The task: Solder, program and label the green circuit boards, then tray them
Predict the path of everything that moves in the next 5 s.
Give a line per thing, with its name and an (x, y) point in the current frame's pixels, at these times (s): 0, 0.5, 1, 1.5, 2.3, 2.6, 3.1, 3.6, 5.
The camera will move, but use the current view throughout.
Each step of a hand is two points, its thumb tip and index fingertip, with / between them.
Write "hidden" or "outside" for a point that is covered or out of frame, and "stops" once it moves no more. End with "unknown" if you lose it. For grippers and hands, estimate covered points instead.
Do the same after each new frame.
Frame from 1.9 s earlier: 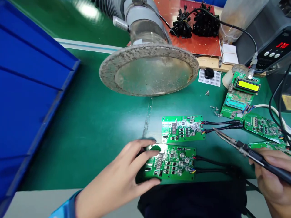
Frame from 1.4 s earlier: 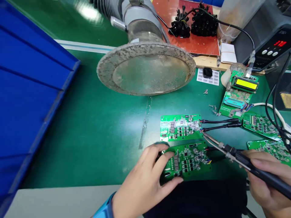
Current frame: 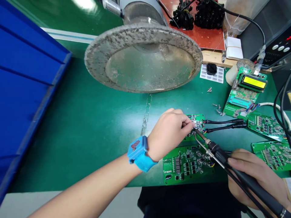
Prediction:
black soldering iron: (230, 163) (230, 162) (231, 161) (231, 161) (231, 162) (231, 161) (241, 162) (235, 162) hidden
left hand: (193, 123)/(188, 133) (194, 123)/(189, 132) (193, 123)/(188, 132) (192, 123)/(189, 132) (192, 123)/(189, 133) (192, 123)/(189, 133) (192, 123)/(189, 133) (190, 108)/(189, 115) (196, 106)/(195, 107)
right hand: (230, 172)/(227, 163) (231, 169)/(228, 161) (233, 168)/(230, 159) (230, 170)/(228, 162) (231, 168)/(230, 162) (230, 168)/(229, 162) (241, 174)/(243, 163) (231, 167)/(233, 160) unknown

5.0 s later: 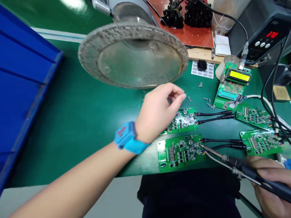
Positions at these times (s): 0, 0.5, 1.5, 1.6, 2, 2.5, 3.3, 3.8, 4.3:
black soldering iron: hidden (237, 187) (235, 190) (233, 189) (234, 189) (248, 186) (235, 188) (262, 180) (287, 173)
left hand: (185, 100)/(185, 101) (192, 150)/(192, 150) (192, 148)/(192, 154) (192, 148)/(192, 155) (192, 149)/(192, 155) (189, 145)/(188, 152) (191, 108)/(191, 114) (190, 106)/(189, 110) (195, 83)/(195, 79)

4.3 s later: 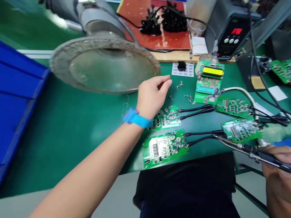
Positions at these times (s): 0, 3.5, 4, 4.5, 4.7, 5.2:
black soldering iron: (257, 153) hidden outside stops
left hand: (170, 81)/(172, 78) (245, 122)/(244, 128) stops

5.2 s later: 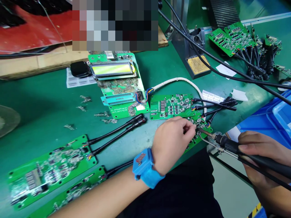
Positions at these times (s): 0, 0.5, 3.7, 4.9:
black soldering iron: (237, 148) (237, 149) (238, 144) (253, 141)
left hand: (192, 127)/(191, 136) (192, 127)/(192, 135) (192, 126)/(192, 136) (181, 127)/(181, 137)
right hand: (241, 153)/(241, 152) (241, 154)/(240, 152) (246, 151)/(247, 140) (269, 149)/(272, 140)

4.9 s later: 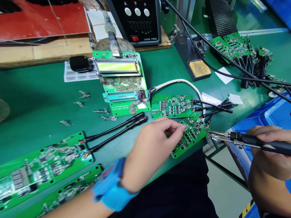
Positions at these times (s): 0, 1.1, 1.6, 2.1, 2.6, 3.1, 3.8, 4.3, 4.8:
black soldering iron: (248, 140) (235, 138) (248, 129) (242, 106) (240, 104) (239, 104) (237, 104) (238, 106) (239, 107)
right hand: (262, 147)/(264, 139) (244, 144)/(243, 140) (260, 131)/(261, 124) (255, 109)/(254, 104) (246, 108)/(246, 103) (245, 109)/(247, 104) (245, 109)/(248, 103) (247, 111)/(250, 105) (249, 112)/(252, 106)

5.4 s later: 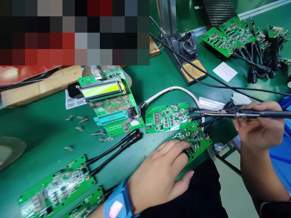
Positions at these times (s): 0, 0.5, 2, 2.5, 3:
black soldering iron: (246, 113) (246, 112) (233, 127) (220, 131) (208, 135)
left hand: (188, 170)/(184, 169) (186, 168)/(188, 164) (168, 114)/(168, 119) (176, 113)/(175, 119) (173, 113)/(173, 121)
right hand: (257, 118)/(260, 112) (258, 116)/(261, 110) (243, 132)/(248, 123) unknown

